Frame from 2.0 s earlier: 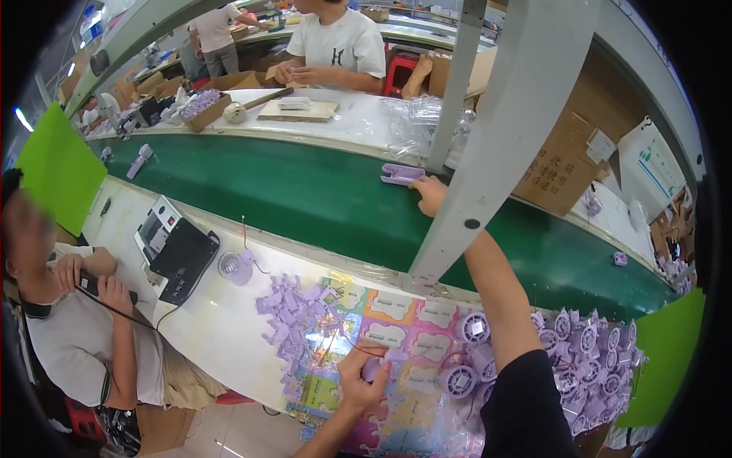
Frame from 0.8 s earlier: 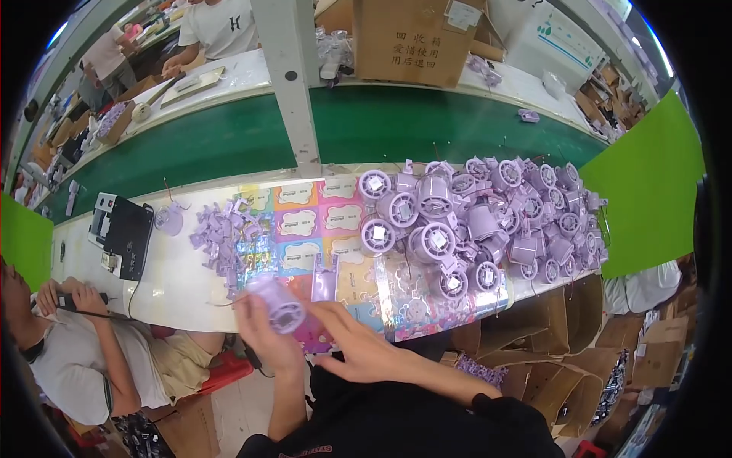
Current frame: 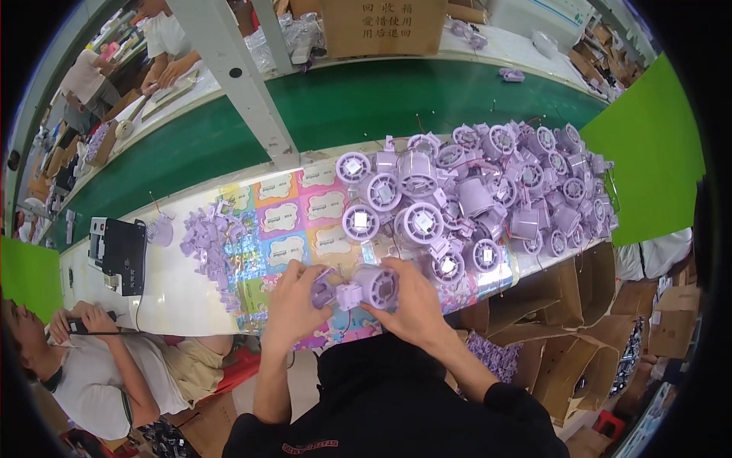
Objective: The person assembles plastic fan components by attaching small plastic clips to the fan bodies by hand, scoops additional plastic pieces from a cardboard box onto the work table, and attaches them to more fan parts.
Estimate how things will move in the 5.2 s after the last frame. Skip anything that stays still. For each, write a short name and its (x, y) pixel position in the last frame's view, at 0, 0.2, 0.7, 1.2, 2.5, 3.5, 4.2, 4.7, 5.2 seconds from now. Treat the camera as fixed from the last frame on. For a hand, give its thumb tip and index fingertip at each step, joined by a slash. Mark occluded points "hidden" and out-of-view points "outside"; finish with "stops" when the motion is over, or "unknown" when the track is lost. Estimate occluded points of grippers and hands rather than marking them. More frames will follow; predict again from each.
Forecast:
purple fan handle: (324, 292) (324, 298) (319, 292) (225, 214) (143, 164) stops
round purple fan head: (376, 287) (370, 284) (362, 288) (235, 178) (146, 137) stops
round purple fan head: (160, 231) (160, 231) (160, 231) (160, 231) (160, 231) (249, 315) (261, 301) (319, 320) (322, 324)
small purple plastic clip: hidden hidden hidden hidden hidden hidden (305, 252) (309, 283) (319, 288)
left hand: (325, 305)/(320, 267) (326, 315)/(328, 276) (335, 304)/(335, 279) (240, 217)/(232, 206) (203, 183)/(198, 178) (225, 292)/(232, 288) (235, 281)/(250, 271) (300, 290)/(317, 286) (306, 295)/(326, 294)
right hand: (369, 301)/(384, 262) (370, 299)/(373, 260) (377, 296)/(356, 263) (339, 290)/(335, 273) (340, 293)/(340, 287) (260, 252)/(248, 240) (313, 257)/(302, 245) (324, 299)/(307, 291) (330, 300)/(325, 286)

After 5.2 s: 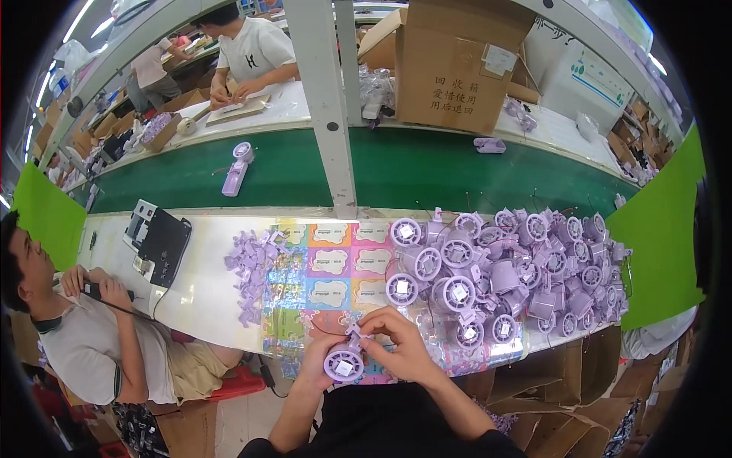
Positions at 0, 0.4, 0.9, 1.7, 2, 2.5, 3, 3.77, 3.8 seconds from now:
round purple fan head: (344, 363) (348, 361) (352, 362) (354, 347) (318, 322) (323, 319) (325, 319) (309, 347) (316, 347)
purple fan handle: (489, 145) (489, 145) (489, 145) (489, 145) (489, 145) (446, 135) (399, 155) (342, 305) (342, 305)
small purple plastic clip: (356, 331) (362, 332) (368, 337) hidden hidden hidden hidden (309, 320) (315, 319)
left hand: (337, 334)/(355, 338) (342, 332)/(358, 333) (348, 335)/(356, 330) (342, 333)/(350, 330) (302, 310)/(313, 310) (311, 315)/(320, 313) (314, 310)/(320, 307) (284, 326)/(301, 318) (292, 330)/(310, 317)
right hand: (363, 343)/(362, 330) (370, 337)/(365, 319) (370, 345)/(363, 329) (366, 346)/(368, 326) (414, 226)/(411, 217) (439, 159)/(441, 149) (406, 176)/(405, 172) (358, 372)/(347, 332) (354, 378)/(349, 329)

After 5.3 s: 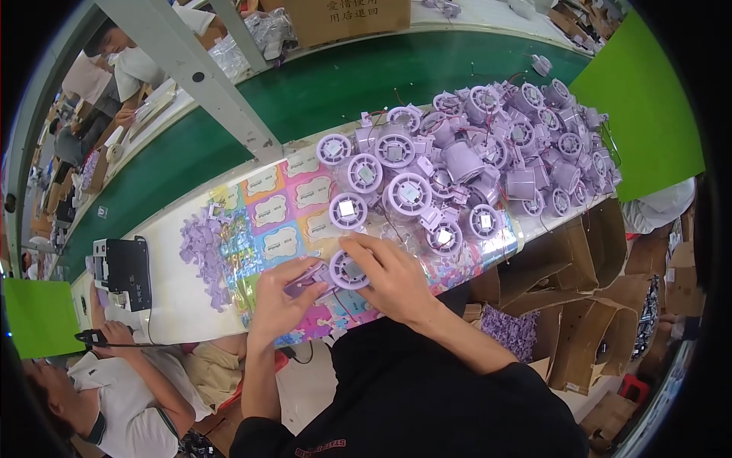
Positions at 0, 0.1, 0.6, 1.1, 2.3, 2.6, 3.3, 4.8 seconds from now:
round purple fan head: (349, 269) (343, 273) (216, 134) hidden (207, 121) (207, 121) hidden hidden
purple fan handle: (307, 281) (302, 282) (217, 156) (226, 137) (226, 137) (226, 137) (226, 137) hidden
cardboard box of purple clips: (517, 334) (517, 334) (517, 334) (517, 334) (517, 334) (517, 334) (517, 334) (513, 359)
left hand: (323, 287)/(319, 262) (318, 290)/(313, 265) (216, 153)/(210, 162) (227, 145)/(217, 135) (274, 285)/(274, 283) (274, 290)/(269, 295) (272, 284)/(276, 282) (443, 335)/(450, 331)
right hand: (360, 280)/(347, 242) (354, 282)/(341, 244) (353, 287)/(351, 277) (360, 291)/(356, 277) (353, 305)/(348, 291) (341, 318)/(332, 302) (363, 375)/(368, 372) (479, 428)/(486, 428)

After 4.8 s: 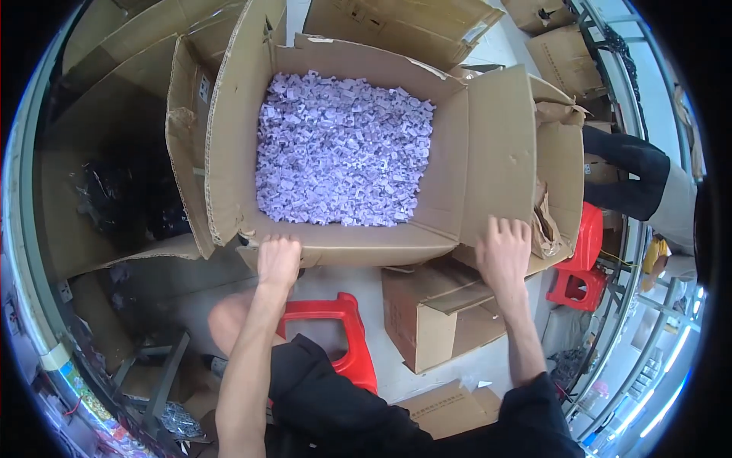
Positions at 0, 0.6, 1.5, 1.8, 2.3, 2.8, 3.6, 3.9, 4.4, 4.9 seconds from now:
cardboard box of purple clips: (355, 155) (334, 152) stops
handful of purple plastic clips: hidden hidden hidden (307, 127) (310, 138) (307, 140) (305, 143) (302, 147) (331, 153) (418, 182)
left hand: (294, 260)/(289, 250) (310, 194)/(298, 189) (279, 120)/(252, 103) (294, 137)/(276, 118) (298, 122)/(270, 116) (301, 131)/(271, 127) (301, 136)/(283, 143) (300, 135)/(280, 147) (339, 148)/(307, 150) (430, 214)/(367, 187)
right hand: (477, 237)/(483, 224) (378, 153)/(404, 147) (347, 107)/(365, 85) (320, 135)/(334, 105) (328, 141)/(352, 121) (310, 146)/(339, 126) (304, 146)/(321, 142) (310, 137)/(318, 143) (351, 151)/(352, 141) (453, 198)/(447, 167)

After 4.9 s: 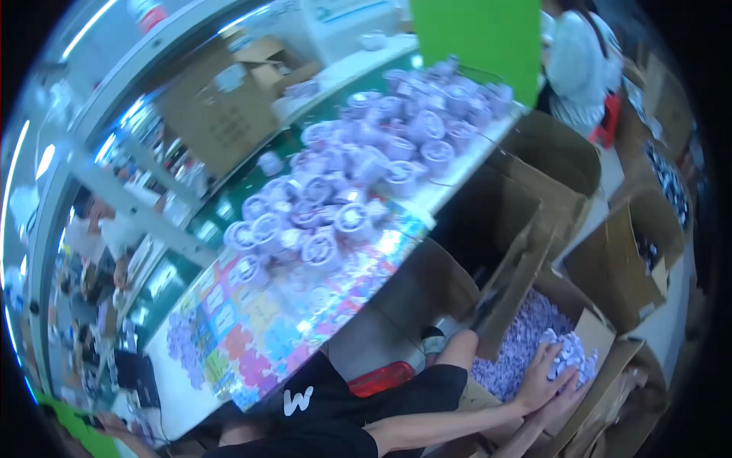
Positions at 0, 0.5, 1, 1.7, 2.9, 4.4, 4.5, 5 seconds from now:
handful of purple plastic clips: (568, 356) (315, 315) (166, 360) (176, 364) (182, 356) stops
round purple fan head: (270, 163) (270, 163) (270, 163) (270, 163) (270, 163) (270, 163) (270, 163) (216, 210)
left hand: (566, 365)/(553, 341) (299, 372)/(268, 320) (152, 376)/(154, 371) (163, 375)/(166, 372) (177, 374)/(166, 373) (161, 302)/(155, 295) (169, 275)/(162, 266) (229, 237)/(221, 223)
right hand: (574, 375)/(580, 366) (301, 372)/(340, 301) (156, 370)/(152, 349) (164, 366)/(156, 350) (199, 346)/(196, 321) (212, 326)/(214, 318) (211, 329)/(210, 317) (219, 335)/(210, 323)

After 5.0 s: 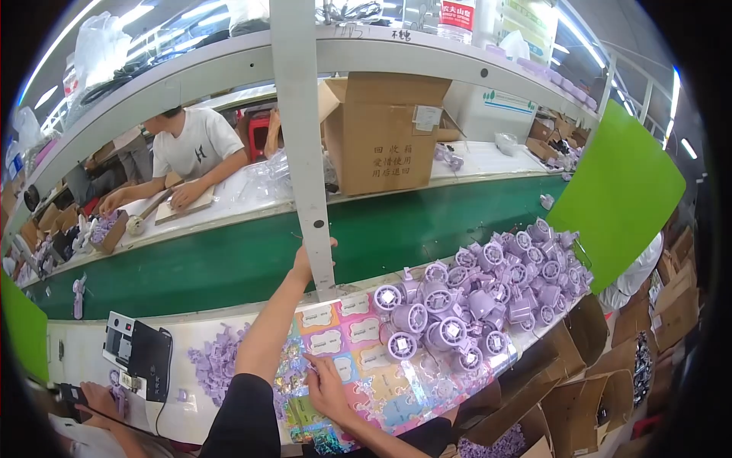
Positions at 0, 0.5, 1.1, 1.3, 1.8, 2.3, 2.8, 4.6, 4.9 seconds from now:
round purple fan head: (299, 272) (262, 276) (337, 395) (337, 398) (339, 406) (345, 411) (343, 413) (356, 378) (361, 376)
small purple plastic clip: (309, 365) (328, 367) (368, 386) (374, 381) (367, 386) (366, 392) (367, 398) hidden hidden
left hand: (334, 263)/(333, 245) (280, 276)/(257, 257) (338, 390)/(326, 369) (344, 395)/(328, 373) (355, 406)/(338, 385) (362, 406)/(359, 392) (354, 402)/(353, 397) (301, 393)/(295, 373) (288, 381)/(284, 367)
right hand: (309, 371)/(304, 356) (328, 368)/(324, 358) (366, 394)/(368, 379) (371, 388)/(374, 370) (366, 392)/(366, 376) (362, 401)/(364, 383) (361, 410)/(361, 391) (342, 388)/(363, 361) (345, 385)/(369, 360)

